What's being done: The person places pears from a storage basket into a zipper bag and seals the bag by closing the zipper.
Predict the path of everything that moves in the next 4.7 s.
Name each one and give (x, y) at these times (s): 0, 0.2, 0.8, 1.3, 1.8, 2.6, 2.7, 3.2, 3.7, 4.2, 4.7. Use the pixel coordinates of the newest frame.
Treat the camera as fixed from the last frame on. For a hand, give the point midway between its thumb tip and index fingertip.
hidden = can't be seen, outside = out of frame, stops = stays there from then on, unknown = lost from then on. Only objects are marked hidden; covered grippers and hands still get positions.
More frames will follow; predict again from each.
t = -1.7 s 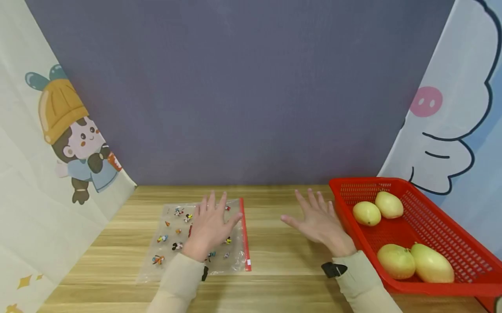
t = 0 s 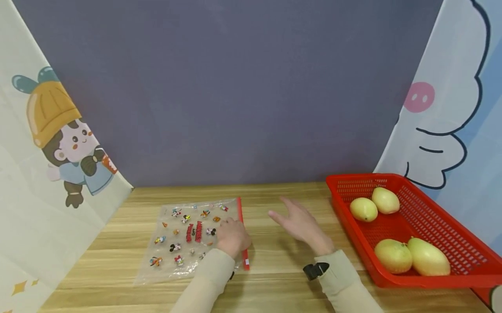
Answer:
clear zipper bag with red zipper: (195, 240) (194, 240) (197, 236) (202, 234) (209, 233) (218, 229) (219, 228) (221, 227) (237, 222) (241, 216) (243, 212)
left hand: (243, 236) (244, 236) (242, 235) (242, 225) (248, 222) (254, 219) (255, 218) (249, 208) (241, 200) (232, 197) (229, 195)
right hand: (278, 205) (275, 206) (268, 210) (264, 214) (258, 216) (262, 217) (263, 217) (267, 216) (271, 214) (278, 210) (286, 204)

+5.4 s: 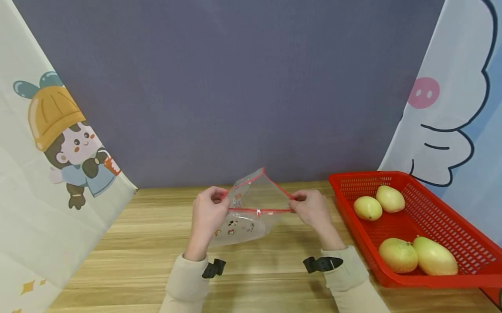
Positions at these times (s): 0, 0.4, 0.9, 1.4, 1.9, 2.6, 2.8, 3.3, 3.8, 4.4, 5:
clear zipper bag with red zipper: (246, 215) (247, 215) (250, 219) (249, 222) (251, 222) (250, 222) (251, 222) (253, 221) (254, 220) (250, 226) (249, 227)
left hand: (228, 198) (227, 197) (234, 197) (235, 195) (240, 196) (239, 195) (240, 195) (243, 195) (243, 195) (240, 199) (239, 199)
right hand: (293, 201) (296, 199) (294, 200) (289, 203) (296, 206) (318, 192) (325, 189) (344, 180) (351, 179) (360, 195) (363, 210)

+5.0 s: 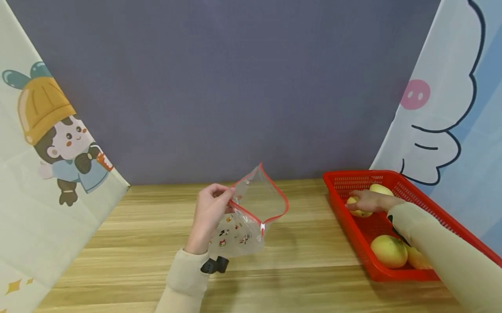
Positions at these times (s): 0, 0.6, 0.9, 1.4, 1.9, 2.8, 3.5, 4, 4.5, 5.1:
pale yellow pear: (359, 206) (361, 211) (363, 214) (364, 210) (364, 203) (357, 189) (344, 178) (329, 171) (317, 167) (302, 167)
right hand: (353, 202) (354, 212) (357, 215) (355, 212) (355, 205) (349, 190) (336, 177) (321, 168) (311, 163) (297, 163)

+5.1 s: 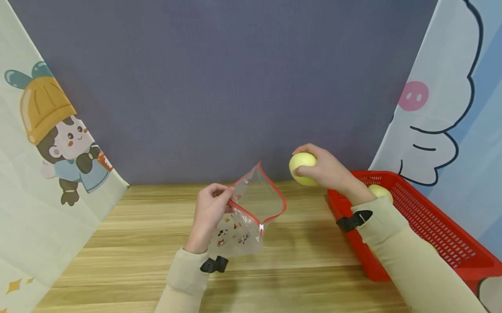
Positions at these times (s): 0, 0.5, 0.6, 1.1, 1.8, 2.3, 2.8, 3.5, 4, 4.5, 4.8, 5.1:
pale yellow pear: (304, 169) (294, 174) (292, 175) (282, 181) (269, 187) (263, 190) (260, 196) (245, 233) (228, 233) stops
right hand: (298, 164) (287, 169) (285, 170) (275, 177) (261, 186) (255, 191) (251, 197) (252, 195) (257, 194) (262, 192) (268, 182) (274, 180)

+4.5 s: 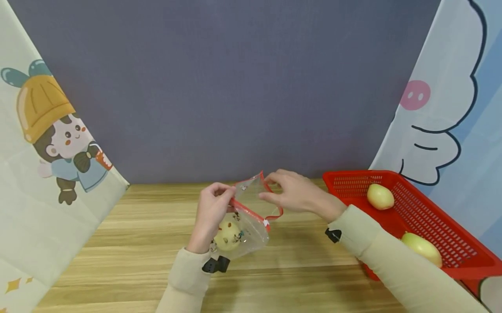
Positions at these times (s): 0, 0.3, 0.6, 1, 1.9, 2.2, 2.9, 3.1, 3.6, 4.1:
right hand: (263, 191) (269, 181) (275, 180) (285, 175) (308, 171) (316, 168) (333, 166) (339, 166) (352, 171) (361, 177)

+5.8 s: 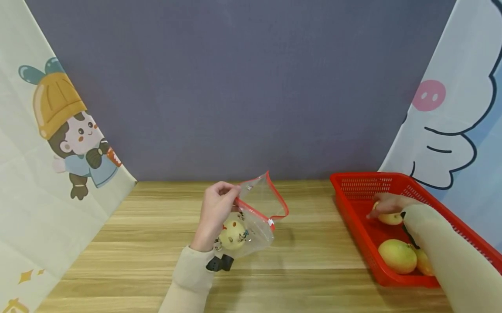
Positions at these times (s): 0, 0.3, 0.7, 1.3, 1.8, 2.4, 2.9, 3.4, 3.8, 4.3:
pale yellow pear: (389, 212) (384, 214) (381, 207) (384, 199) (382, 194) (380, 189) (376, 185) (367, 176) (355, 171) (347, 168)
right hand: (376, 210) (374, 212) (369, 207) (368, 197) (367, 190) (364, 185) (360, 178) (353, 170) (343, 165) (337, 162)

